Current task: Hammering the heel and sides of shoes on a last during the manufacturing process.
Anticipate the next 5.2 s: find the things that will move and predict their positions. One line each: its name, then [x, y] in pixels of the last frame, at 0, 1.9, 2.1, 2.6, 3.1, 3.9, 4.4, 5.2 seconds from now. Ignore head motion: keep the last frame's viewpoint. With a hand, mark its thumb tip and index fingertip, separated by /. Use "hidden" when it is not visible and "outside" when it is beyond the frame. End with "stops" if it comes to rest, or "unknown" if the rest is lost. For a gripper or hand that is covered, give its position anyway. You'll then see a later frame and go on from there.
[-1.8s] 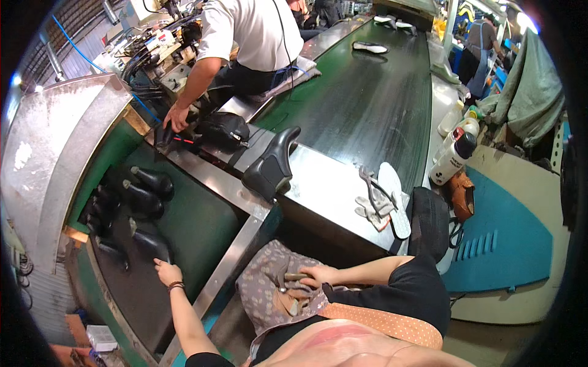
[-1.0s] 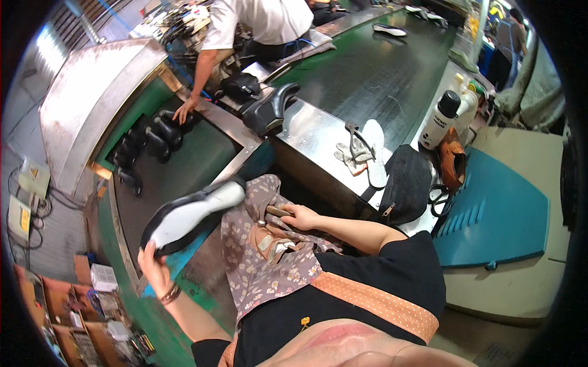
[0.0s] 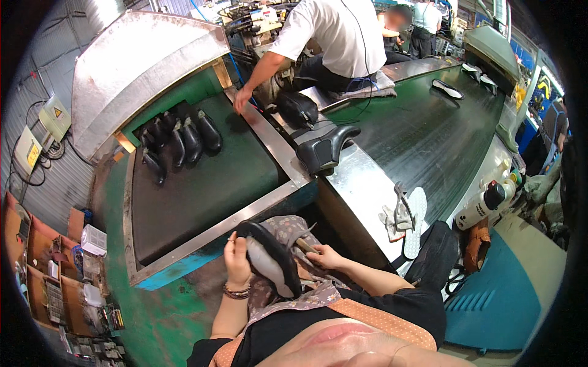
metal shoe hammer with wooden handle: [305, 245] [296, 223] [297, 217] [288, 223] [281, 228] [290, 218] [303, 214] [307, 222]
black leather boot on green last: [269, 260] [291, 255] stops
left hand: [238, 238]/[244, 230] [269, 216]/[276, 221] [271, 215]/[280, 223] [270, 214]/[280, 219] [271, 215]/[282, 221] [277, 214]/[285, 222] [282, 218]/[282, 220] [285, 224]/[275, 218]
right hand: [307, 256]/[307, 255] [303, 240]/[297, 223] [304, 234]/[296, 215] [301, 239]/[288, 224] [295, 240]/[285, 231] [301, 233]/[292, 217] [311, 232]/[307, 213] [321, 237]/[311, 220]

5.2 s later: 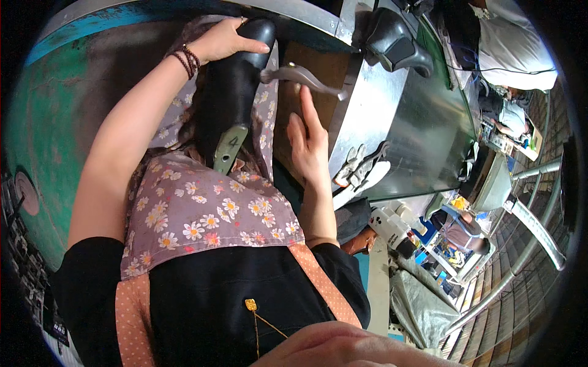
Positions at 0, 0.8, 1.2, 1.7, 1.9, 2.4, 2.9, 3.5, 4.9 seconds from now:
metal shoe hammer with wooden handle: [300, 84] [274, 118] [268, 111] [285, 113] [308, 109] [307, 107] [285, 104] [283, 95] [236, 87]
black leather boot on green last: [234, 92] [234, 105] [234, 106] [237, 102] [235, 96] [231, 103] [223, 101] [223, 96] [224, 95]
left hand: [264, 50]/[257, 26] [265, 56]/[256, 30] [266, 58]/[253, 28] [270, 64]/[268, 31] [265, 50]/[257, 22] [235, 145]/[230, 139] [238, 159]/[214, 155] [251, 151]/[226, 145] [267, 146]/[255, 138]
right hand: [295, 120]/[307, 89] [270, 152]/[268, 129] [273, 153]/[267, 128] [277, 147]/[289, 118] [292, 140]/[315, 115] [296, 136]/[312, 113] [276, 139]/[295, 110] [280, 131]/[289, 103] [253, 117]/[242, 88]

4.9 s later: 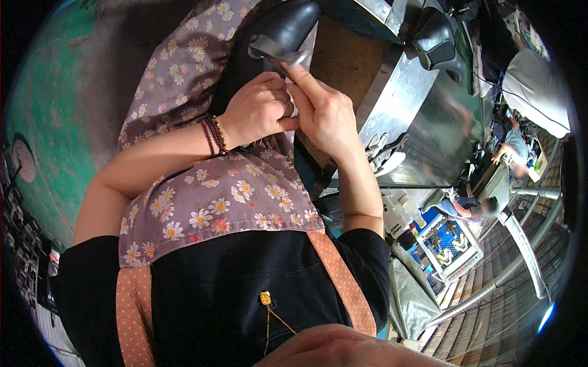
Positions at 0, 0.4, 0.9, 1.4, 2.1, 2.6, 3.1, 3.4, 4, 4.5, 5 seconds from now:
metal shoe hammer with wooden handle: [278, 57] [317, 61] [315, 77] [304, 67] [298, 44] [319, 66] [332, 80] [362, 86] [389, 93] [338, 72] [320, 89]
black leather boot on green last: [259, 62] [261, 60] [262, 56] [264, 56] [264, 70] [254, 58] [245, 52] [250, 27] [281, 25] [282, 34] [289, 33]
left hand: [299, 123]/[287, 113] [287, 124]/[268, 119] [268, 134]/[253, 132] [266, 135]/[254, 133] [250, 30]/[242, 58] [308, 6]/outside outside outside [235, 63]/[231, 17] [240, 73]/[241, 26] [239, 72]/[243, 26]
right hand: [292, 92]/[286, 58] [314, 99]/[319, 68] [310, 109]/[320, 84] [309, 106]/[312, 72] [310, 84]/[309, 50] [311, 97]/[323, 74] [316, 104]/[338, 87] [339, 109]/[366, 95] [352, 118]/[398, 108] [316, 104]/[336, 81] [301, 125]/[318, 100]

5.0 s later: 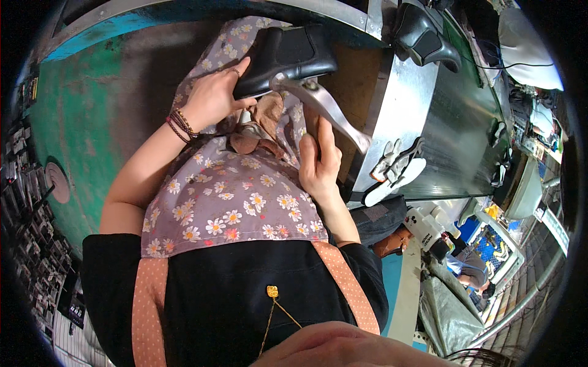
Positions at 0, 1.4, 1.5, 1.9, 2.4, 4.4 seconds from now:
metal shoe hammer with wooden handle: [315, 103] [307, 85] [300, 81] [331, 104] [266, 81] [283, 95]
black leather boot on green last: [285, 61] [269, 56] [277, 57] [244, 73] hidden hidden
left hand: [249, 101]/[245, 60] [226, 98]/[235, 52] [232, 99]/[242, 51] [201, 106]/[211, 83] unknown
right hand: [304, 139]/[314, 113] [296, 114]/[314, 91] [296, 108]/[308, 86] [313, 115]/[323, 104] [270, 101]/[275, 76] [279, 107]/[283, 96]

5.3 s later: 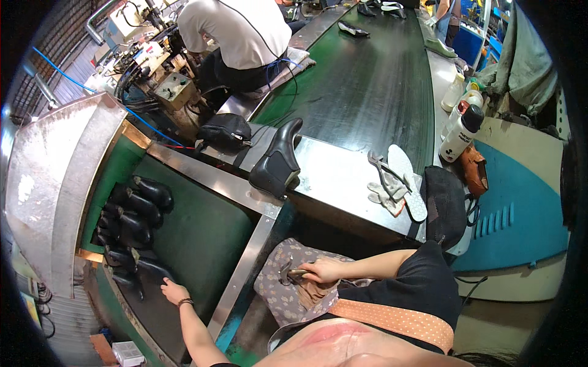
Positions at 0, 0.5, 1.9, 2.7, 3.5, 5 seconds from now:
metal shoe hammer with wooden handle: [294, 272] [295, 273] [320, 271] [296, 253] [282, 273] [279, 273]
black leather boot on green last: [153, 266] [177, 291] [295, 300] [285, 301] [283, 304] [283, 306]
left hand: [171, 286]/[163, 279] [156, 304]/[153, 303] [264, 264]/[268, 263] [255, 271]/[260, 267] [248, 271]/[256, 273] [247, 271]/[257, 271]
right hand: [304, 277]/[300, 270] [303, 278]/[299, 270] [332, 287]/[332, 288] [316, 268]/[298, 255] [303, 282]/[286, 275] [299, 281]/[280, 276]

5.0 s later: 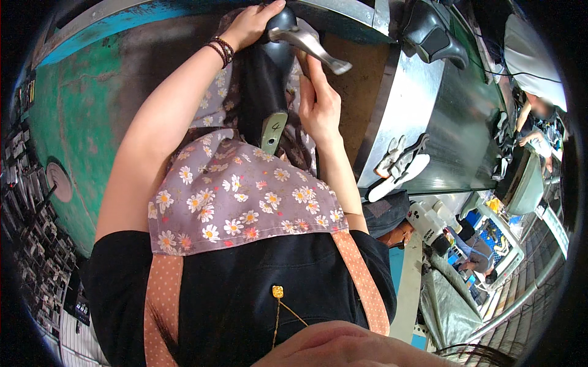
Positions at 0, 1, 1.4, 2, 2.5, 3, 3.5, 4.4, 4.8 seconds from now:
metal shoe hammer with wooden handle: [307, 50] [315, 50] [310, 45] [285, 50] [319, 79] [318, 67] [289, 58] [323, 79] [331, 75]
left hand: [283, 2]/[274, 14] [283, 1]/[273, 9] [287, 3]/[280, 11] [287, 4]/[278, 11] [293, 15]/[283, 14] stops
right hand: [299, 80]/[305, 54] [309, 81]/[321, 56] [309, 83]/[315, 52] [299, 87]/[292, 54] [321, 112]/[327, 85] [320, 104]/[322, 76] [304, 94]/[298, 63] [318, 108]/[330, 83] [325, 108]/[331, 82]

